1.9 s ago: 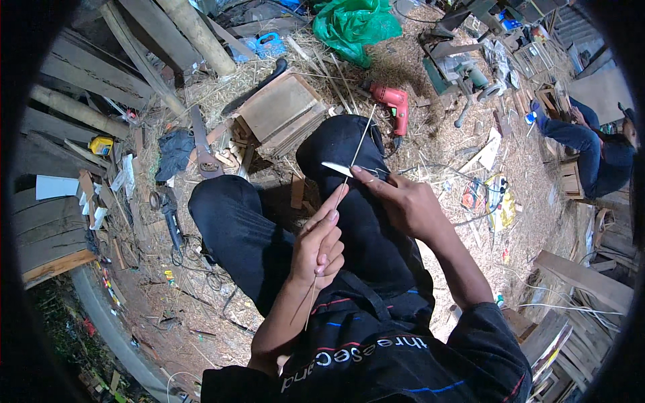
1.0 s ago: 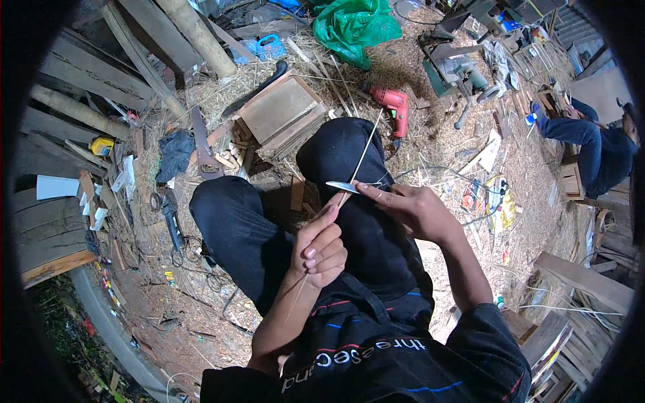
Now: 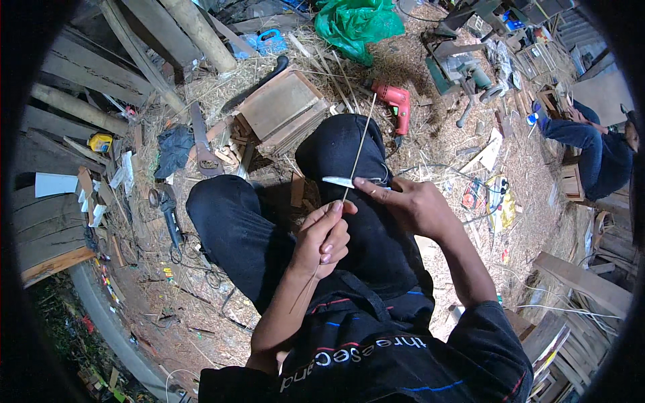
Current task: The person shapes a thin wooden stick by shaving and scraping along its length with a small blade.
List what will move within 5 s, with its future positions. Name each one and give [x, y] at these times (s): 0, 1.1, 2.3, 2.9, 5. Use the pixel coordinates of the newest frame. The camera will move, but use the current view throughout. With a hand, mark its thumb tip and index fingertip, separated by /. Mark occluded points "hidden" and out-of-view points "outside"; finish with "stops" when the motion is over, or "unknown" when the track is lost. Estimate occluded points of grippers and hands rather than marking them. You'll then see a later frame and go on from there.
thin wooden stick: [344, 199] [368, 190] [368, 194] [355, 223] [346, 237]
small knife: [353, 183] [374, 182] [376, 176] [382, 161] [383, 182]
left hand: [334, 205]/[353, 210] [361, 188]/[380, 197] [360, 201]/[378, 206] [346, 236]/[364, 240] [328, 249]/[355, 247]
right hand: [393, 207]/[360, 185] [406, 211]/[384, 179] [403, 207]/[383, 176] [408, 199]/[387, 165] [405, 209]/[390, 174]

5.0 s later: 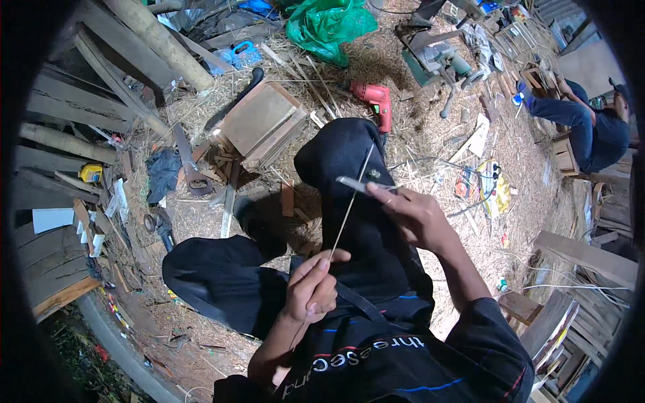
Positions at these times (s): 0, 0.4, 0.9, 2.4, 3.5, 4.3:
thin wooden stick: [335, 247] [341, 232] [332, 265] [341, 205] [316, 271] [346, 203]
small knife: [366, 188] [358, 186] [386, 147] [355, 190] [360, 185] [356, 203]
left hand: [318, 261]/[345, 256] [329, 242]/[351, 241] [319, 272]/[342, 274] [332, 221]/[341, 228] [303, 291]/[311, 298] [334, 210]/[348, 222]
right hand: [391, 212]/[371, 181] [392, 213]/[364, 186] [401, 185]/[390, 149] [390, 217]/[361, 188] [392, 210]/[366, 185] [395, 225]/[363, 204]

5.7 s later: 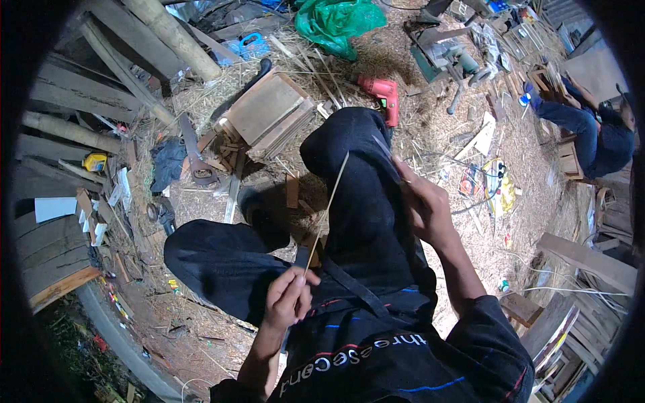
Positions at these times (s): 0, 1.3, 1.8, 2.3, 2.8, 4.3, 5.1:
thin wooden stick: [314, 248] [336, 229] [307, 263] [351, 187] [345, 198] [347, 208] [345, 196]
small knife: [389, 154] [361, 176] [377, 158] [354, 175] [353, 177] [376, 160] [358, 178]
left hand: [297, 274]/[314, 282] [323, 253]/[335, 259] [295, 288]/[307, 294] [346, 194]/[360, 202] [340, 211]/[352, 217] [341, 224]/[351, 230] [338, 211]/[353, 219]
right hand: [404, 197]/[393, 158] [395, 207]/[367, 176] [394, 195]/[381, 161] [394, 206]/[362, 175] [386, 207]/[358, 177] [400, 202]/[376, 164] [395, 212]/[364, 179]

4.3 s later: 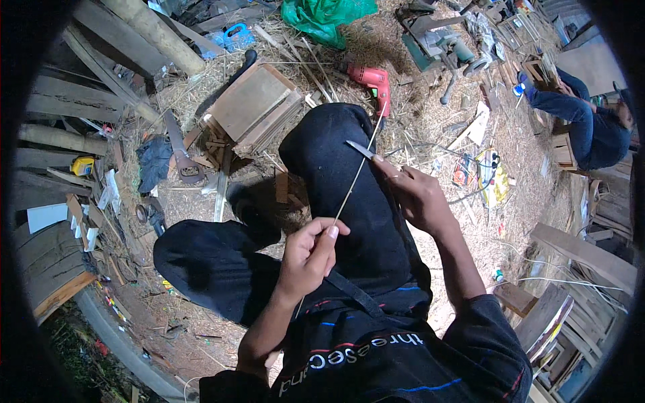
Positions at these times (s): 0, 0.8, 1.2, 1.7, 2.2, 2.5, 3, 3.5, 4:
thin wooden stick: [341, 209] [338, 196] [331, 212] [320, 250] [312, 248] [340, 205] [333, 220] [319, 247] [308, 267]
small knife: [371, 156] [351, 176] [350, 180] [360, 167] [388, 151] [348, 192] [354, 176] [352, 176] [359, 167]
left hand: [334, 227]/[345, 232] [331, 213]/[347, 220] [319, 237]/[335, 242] [307, 272]/[321, 278] [293, 282]/[307, 289] [323, 228]/[339, 235] [316, 244]/[331, 250] [302, 271]/[316, 278] [289, 298]/[302, 305]
right hand: [396, 200]/[371, 162] [390, 211]/[358, 178] [387, 211]/[355, 182] [392, 203]/[364, 171] [400, 194]/[390, 158] [392, 220]/[355, 195] [393, 211]/[360, 178] [390, 210]/[359, 181] [390, 203]/[363, 173]

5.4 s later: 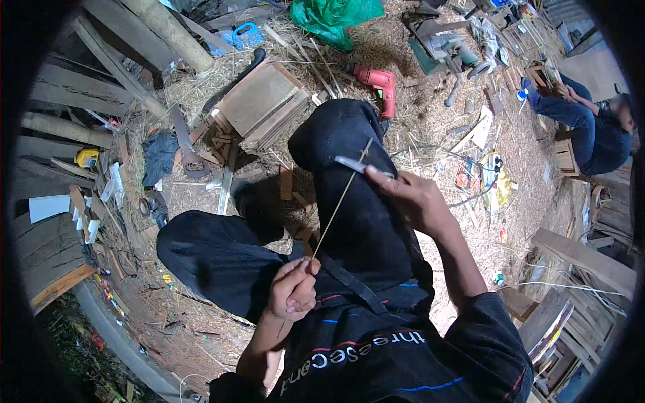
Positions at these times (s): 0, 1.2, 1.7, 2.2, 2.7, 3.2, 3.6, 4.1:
thin wooden stick: [321, 242] [254, 204] [316, 134] [341, 179] [348, 157] [348, 158] [343, 170] [330, 200]
small knife: [365, 169] [393, 131] [348, 86] [351, 161] [349, 173] [348, 174] [352, 166] [356, 167]
left hand: [300, 262]/[313, 270] [248, 236]/[266, 235] [314, 149]/[333, 154] [337, 181]/[352, 184] [334, 179]/[346, 196] [333, 186]/[345, 199] [328, 207]/[338, 219] [307, 240]/[320, 252]
right hand: [395, 200]/[369, 172] [389, 145]/[391, 113] [381, 90]/[364, 75] [380, 190]/[358, 162] [384, 198]/[354, 170] [388, 198]/[354, 169] [386, 195]/[357, 164] [388, 195]/[360, 164]

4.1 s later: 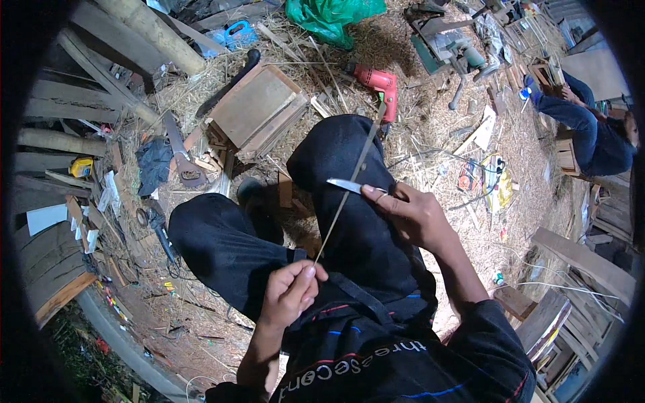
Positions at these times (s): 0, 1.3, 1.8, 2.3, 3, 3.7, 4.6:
thin wooden stick: [334, 224] [328, 226] [348, 184] [343, 196] [348, 193] [348, 193] [326, 267]
left hand: [312, 266]/[325, 276] [312, 275]/[322, 282] [338, 228]/[346, 226] [329, 246]/[338, 241] [337, 238]/[344, 233] [337, 241]/[344, 238] [315, 308]/[322, 303]
right hand: [393, 216]/[365, 189] [391, 211]/[367, 183] [390, 221]/[359, 194] [391, 221]/[360, 194] [391, 225]/[361, 202] [390, 225]/[359, 201] [394, 216]/[369, 189]

